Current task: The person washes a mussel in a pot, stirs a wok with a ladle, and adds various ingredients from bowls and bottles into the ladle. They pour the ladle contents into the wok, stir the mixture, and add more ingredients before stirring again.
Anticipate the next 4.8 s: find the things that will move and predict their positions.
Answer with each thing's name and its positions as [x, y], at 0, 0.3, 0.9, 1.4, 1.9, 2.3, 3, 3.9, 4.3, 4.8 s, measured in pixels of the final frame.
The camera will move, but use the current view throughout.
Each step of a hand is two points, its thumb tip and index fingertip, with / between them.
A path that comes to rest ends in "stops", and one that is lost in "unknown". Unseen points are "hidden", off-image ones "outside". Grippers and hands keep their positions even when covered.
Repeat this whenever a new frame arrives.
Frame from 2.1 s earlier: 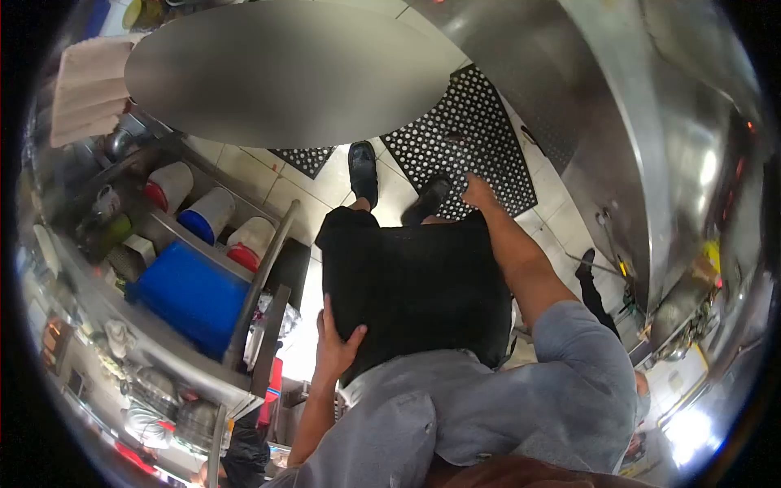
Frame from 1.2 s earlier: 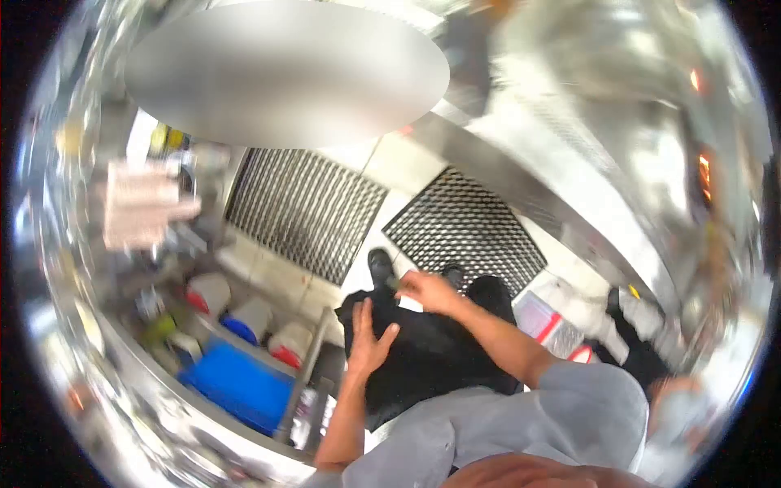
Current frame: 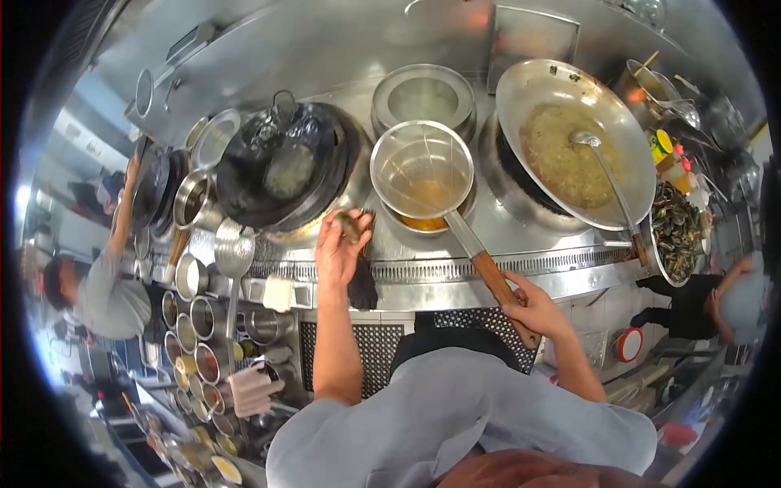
green mussel: [349, 227] [322, 162] [408, 106] [416, 84] [412, 80] [406, 67] [454, 60] [436, 41] [547, 126] [664, 299]
metal swivel faucet: [421, 2] [421, 2] [421, 2] [421, 2] [421, 2] [421, 2] [455, 9] [443, 11] outside outside
left hand: [335, 221]/[341, 210] [316, 148]/[321, 142] [409, 113]/[412, 110] [415, 83]/[417, 84] [412, 84]/[414, 80] [403, 57]/[407, 58] [458, 62]/[460, 60] [423, 53]/[427, 53] [425, 24]/[434, 14] [295, 150]/[293, 162]
right hand: [505, 307]/[507, 270] [520, 234]/[514, 219] [452, 109]/[450, 107] [412, 87]/[414, 84] [412, 86]/[414, 81] [409, 52]/[415, 57] [447, 6]/[449, 18] [431, 46]/[432, 38] [432, 75]/[432, 70] [654, 305]/[657, 299]

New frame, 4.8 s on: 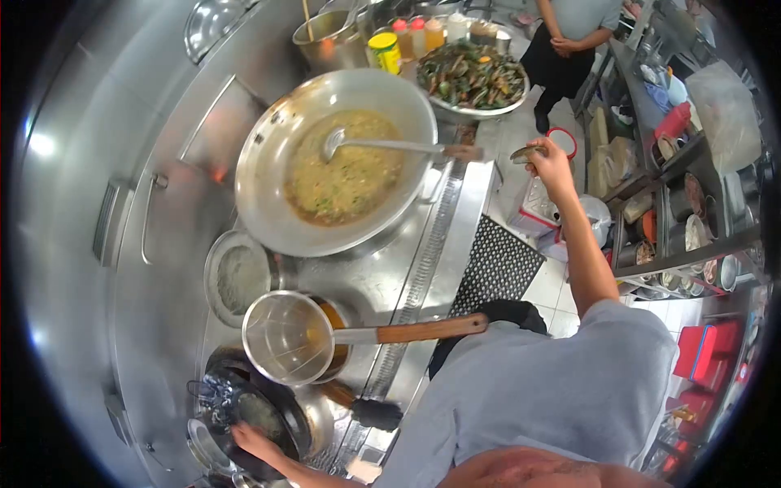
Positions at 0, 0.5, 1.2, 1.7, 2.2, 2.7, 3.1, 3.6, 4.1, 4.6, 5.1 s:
long metal ladle: [397, 145] [397, 145] [376, 138] [393, 122] [412, 132] [378, 61] [397, 137] [351, 368] outside outside outside
left hand: [239, 424]/[249, 429] [483, 401]/[479, 399] [479, 353]/[482, 354] [530, 342]/[528, 345] [494, 313]/[489, 312] [513, 309]/[511, 319] [518, 354]/[522, 356] [461, 469]/[456, 471] outside outside outside
right hand: [528, 157]/[525, 148] [484, 140]/[488, 147] [406, 139]/[398, 143] [449, 118]/[421, 113] [457, 102]/[460, 107] [465, 70]/[428, 54] [486, 162]/[461, 156] [417, 427]/[423, 437] outside outside outside

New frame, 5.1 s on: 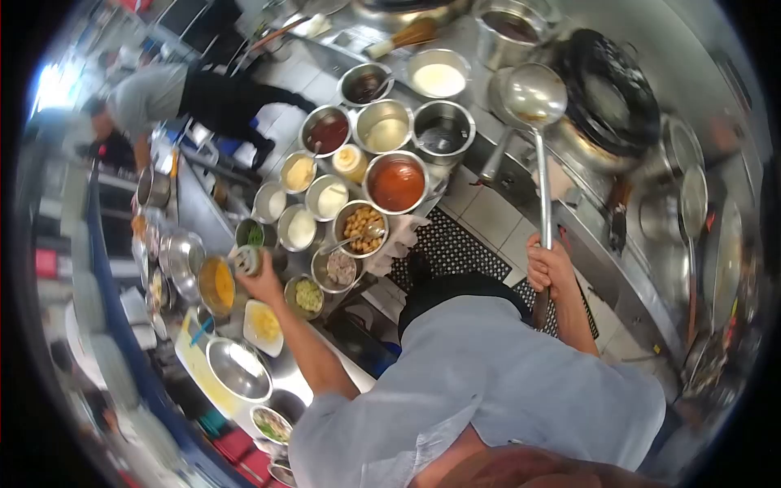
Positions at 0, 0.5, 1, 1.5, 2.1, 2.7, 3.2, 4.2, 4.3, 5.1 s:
long metal ladle: [543, 183] [588, 240] [657, 266] [732, 311] [730, 306] [732, 302] [728, 315] stops
dark sauce squeeze bottle: [254, 261] [515, 163] [626, 165] [735, 214] [736, 241] stops
left hand: [267, 253]/[239, 258] [524, 188]/[511, 147] [621, 183]/[636, 154] [728, 228]/[739, 207] [730, 250]/[740, 241] stops
right hand: [531, 250]/[531, 245] [584, 301]/[579, 291] [647, 309]/[642, 297] [722, 326]/[723, 317] [726, 323]/[726, 320] [725, 324]/[724, 320] [725, 331]/[723, 323] stops

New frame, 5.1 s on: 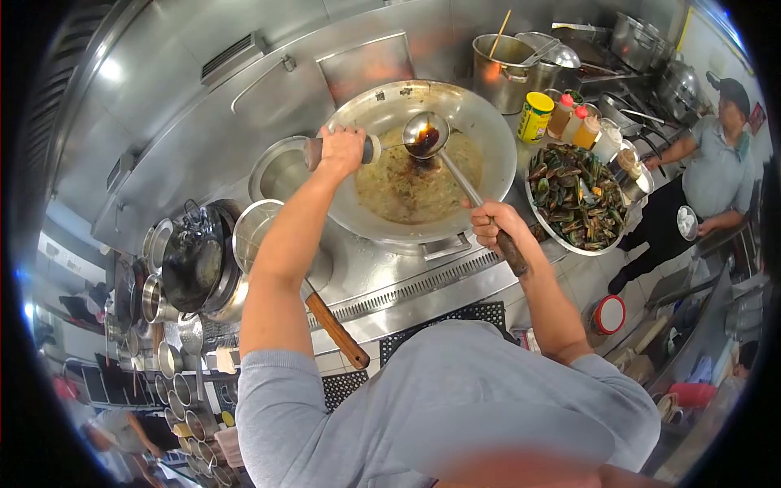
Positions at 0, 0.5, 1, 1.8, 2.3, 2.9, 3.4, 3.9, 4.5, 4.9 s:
long metal ladle: [461, 182] [461, 182] [467, 188] [484, 165] hidden hidden hidden [416, 264] [416, 264] [435, 222]
dark sauce squeeze bottle: [344, 151] [346, 153] [342, 155] [289, 199] [226, 448] outside outside [211, 487] hidden hidden
left hand: [356, 164]/[356, 135] [358, 167]/[358, 140] [356, 166]/[355, 140] [292, 179]/[275, 174] [230, 443]/[216, 445] [219, 482]/outside outside [211, 486]/outside [269, 422]/[270, 420] [336, 384]/[347, 379]
right hand: [477, 213]/[467, 205] [475, 220]/[469, 214] [479, 216]/[465, 210] [497, 174]/[497, 169] [454, 170]/[456, 160] [160, 384]/[156, 383] [226, 469]/[230, 470] [214, 434]/[218, 435] [368, 417]/[358, 410] [468, 246]/[482, 226]

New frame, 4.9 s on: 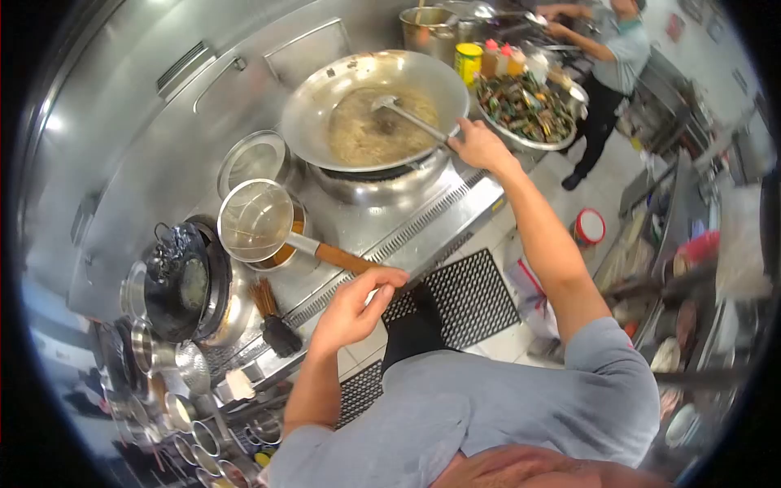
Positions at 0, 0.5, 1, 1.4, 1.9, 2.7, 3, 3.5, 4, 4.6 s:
long metal ladle: [423, 126] [406, 100] [446, 81] [450, 93] [442, 97] [426, 113] [454, 110] [444, 96] [436, 80] [454, 102]
left hand: [391, 290]/[400, 282] [463, 147]/[448, 148] [455, 148]/[450, 152] [453, 148]/[449, 150] [455, 163]/[448, 149] [456, 327]/[458, 331] [444, 291]/[442, 298] [455, 150]/[448, 152] [459, 149]/[449, 152] [465, 148]/[457, 150]
right hand: [457, 141]/[461, 125] [421, 111]/[422, 118] [481, 95]/[464, 88] [482, 95]/[467, 100] [482, 99]/[468, 104] [465, 118]/[443, 120] [516, 116]/[481, 107] [503, 101]/[474, 95] [474, 97]/[457, 79] [491, 103]/[474, 112]

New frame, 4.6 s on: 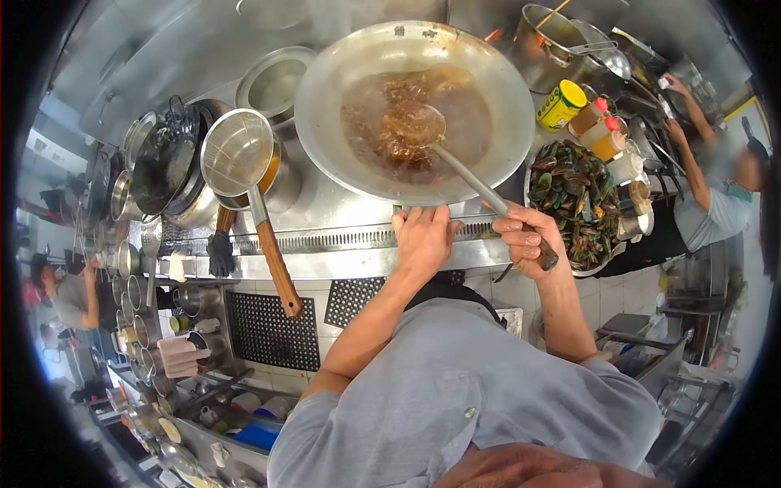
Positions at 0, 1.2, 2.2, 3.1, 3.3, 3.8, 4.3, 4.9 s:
long metal ladle: [470, 178] [492, 145] [553, 55] [465, 164] [456, 164] [515, 83] [512, 116] [496, 164]
right hand: [516, 209]/[490, 202] [505, 188]/[502, 172] [588, 125]/[572, 89] [495, 180]/[469, 177] [503, 186]/[472, 183] [557, 142]/[544, 118] [521, 203]/[534, 163] [502, 241]/[511, 206]

